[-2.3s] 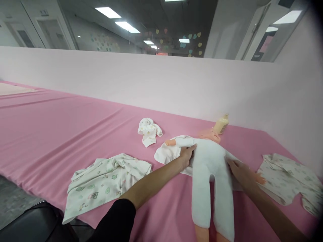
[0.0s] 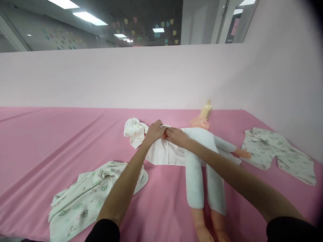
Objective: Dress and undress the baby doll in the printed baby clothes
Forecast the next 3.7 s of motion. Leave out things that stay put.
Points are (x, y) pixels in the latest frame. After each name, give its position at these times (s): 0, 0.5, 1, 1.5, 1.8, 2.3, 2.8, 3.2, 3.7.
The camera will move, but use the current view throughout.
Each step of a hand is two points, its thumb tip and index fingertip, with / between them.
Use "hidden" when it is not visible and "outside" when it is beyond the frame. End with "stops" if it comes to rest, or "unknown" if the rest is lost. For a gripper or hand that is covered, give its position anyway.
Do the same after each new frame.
baby doll with white cloth body: (202, 149) (202, 148) (201, 148) (201, 148) (202, 150) (204, 151) (208, 149) (208, 149) (204, 149)
white baby jacket with orange print: (168, 151) (167, 152) (168, 154) (172, 151) (175, 145) (176, 148) (184, 148) stops
left hand: (163, 127)/(162, 128) (169, 130)/(167, 132) (174, 130)/(173, 133) (179, 136)/(175, 135) (189, 124)/(187, 124) (188, 132)/(187, 132) (200, 139)/(196, 137) (218, 136)/(214, 131) (219, 144)/(221, 136)
right hand: (164, 137)/(165, 136) (169, 137)/(171, 140) (169, 138)/(170, 143) (199, 136)/(200, 132) (198, 137)/(199, 131) (198, 137)/(198, 131) (227, 142)/(229, 136) (237, 149)/(232, 144) (241, 143)/(234, 134)

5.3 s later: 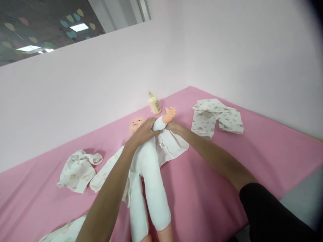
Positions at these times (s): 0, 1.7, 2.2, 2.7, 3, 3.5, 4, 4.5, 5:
white baby jacket with orange print: hidden hidden hidden (169, 141) (167, 143) (164, 143) (163, 144) (166, 144) (166, 146)
left hand: (159, 132)/(160, 124) (164, 131)/(166, 125) (179, 126)/(174, 122) (177, 127)/(172, 126) (177, 127)/(171, 130) (173, 127)/(167, 129) (170, 128)/(167, 125) (173, 131)/(171, 127) (175, 134)/(173, 129)

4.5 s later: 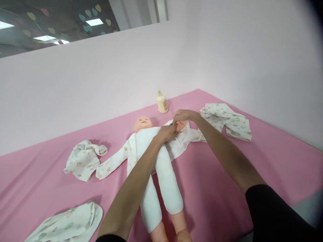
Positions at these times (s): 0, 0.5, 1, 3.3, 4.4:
white baby jacket with orange print: (175, 143) (175, 145) (176, 143) (171, 144) (146, 151)
left hand: (181, 131)/(178, 127) (182, 134)/(180, 129) (178, 132)/(173, 131) (164, 134)/(165, 132) (135, 140)/(138, 138)
right hand: (175, 124)/(175, 122) (176, 127)/(177, 128) (183, 120)/(183, 121) (167, 125)/(171, 127) (147, 134)/(148, 135)

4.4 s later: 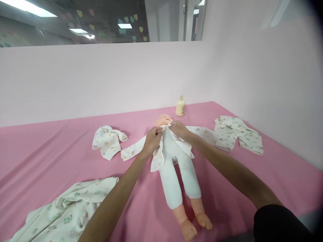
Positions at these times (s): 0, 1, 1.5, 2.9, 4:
white baby jacket with orange print: (169, 143) (168, 144) (167, 145) (168, 143) (174, 147)
left hand: (163, 131)/(164, 130) (153, 135)/(154, 129) (154, 144)/(155, 131) unknown
right hand: (170, 129)/(173, 129) (177, 128)/(181, 128) (182, 127)/(182, 125) (175, 125)/(174, 125) (175, 142)/(175, 144)

